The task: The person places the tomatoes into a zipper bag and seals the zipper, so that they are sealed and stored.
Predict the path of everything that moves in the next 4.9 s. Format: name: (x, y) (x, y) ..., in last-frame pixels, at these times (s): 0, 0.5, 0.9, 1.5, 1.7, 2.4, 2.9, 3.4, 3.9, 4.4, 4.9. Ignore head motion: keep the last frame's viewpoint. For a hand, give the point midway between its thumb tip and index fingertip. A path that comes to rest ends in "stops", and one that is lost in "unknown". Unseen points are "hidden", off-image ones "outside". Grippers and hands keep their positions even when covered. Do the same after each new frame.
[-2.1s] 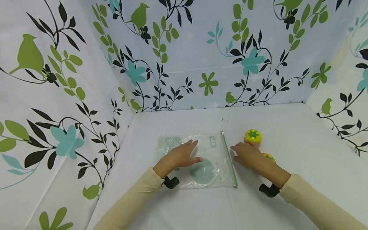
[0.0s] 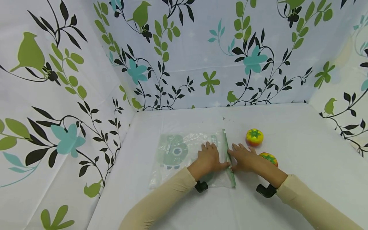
left hand: (217, 153) (210, 152) (201, 150) (195, 154) (194, 155) (193, 154) stops
right hand: (226, 161) (225, 161) (226, 160) (226, 160) (226, 160) (233, 140) (250, 133) (254, 137) stops

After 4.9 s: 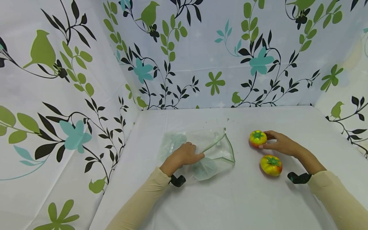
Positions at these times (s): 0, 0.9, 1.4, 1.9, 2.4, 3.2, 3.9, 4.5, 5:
yellow-red tomato: (258, 139) (238, 146) (229, 150) (224, 151) (219, 150) (215, 148) (211, 146) (210, 143) (210, 138)
right hand: (257, 140) (238, 147) (228, 150) (224, 152) (220, 150) (219, 154) (212, 155) (209, 154) (208, 151)

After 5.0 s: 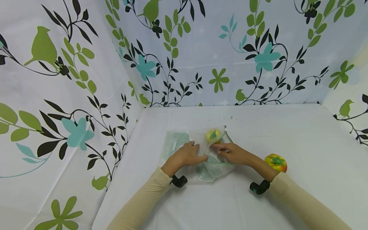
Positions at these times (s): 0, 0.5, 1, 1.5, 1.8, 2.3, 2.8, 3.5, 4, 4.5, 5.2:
yellow-red tomato: (276, 164) (276, 164) (276, 164) (276, 164) (276, 164) (276, 165) (276, 164) (259, 156) (238, 151) (227, 152) (220, 156)
right hand: (211, 150) (213, 152) (237, 142) (270, 150) (277, 159) (275, 164) (274, 165) (257, 156) (237, 152) (225, 153) (221, 157)

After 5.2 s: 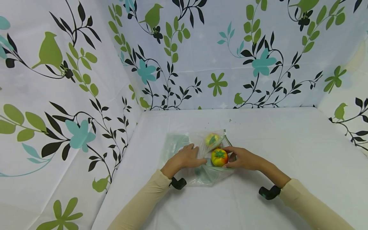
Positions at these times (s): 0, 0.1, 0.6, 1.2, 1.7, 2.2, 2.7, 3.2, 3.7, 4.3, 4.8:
clear zipper bag with green print: (197, 158) (197, 158) (197, 158) (199, 159) (199, 159) (199, 159) (199, 162) (197, 173) (202, 177) (212, 174) (214, 177)
yellow-red tomato: (213, 141) (213, 141) (213, 141) (213, 141) (215, 141) (214, 141) (211, 141) (206, 149) (206, 151) (206, 151) (206, 154)
yellow-red tomato: (219, 157) (219, 157) (219, 158) (219, 158) (220, 158) (220, 158) (220, 158) (220, 159) (222, 159) (226, 151) (225, 152)
right hand: (220, 158) (219, 158) (227, 157) (229, 179) (225, 183) (223, 180) (226, 179) (234, 171) (238, 163) (249, 154) (247, 144)

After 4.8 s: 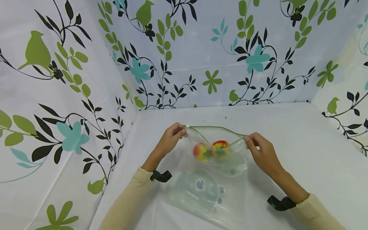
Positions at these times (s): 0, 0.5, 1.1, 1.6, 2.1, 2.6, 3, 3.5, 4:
yellow-red tomato: (221, 150) (220, 154) (219, 155) (218, 155) (218, 156) (218, 157) (215, 157) stops
left hand: (183, 131) (179, 135) (178, 138) (179, 134) stops
right hand: (242, 141) (244, 140) (242, 140) (240, 137) (224, 137) (197, 138) (181, 138) (181, 138) (187, 137)

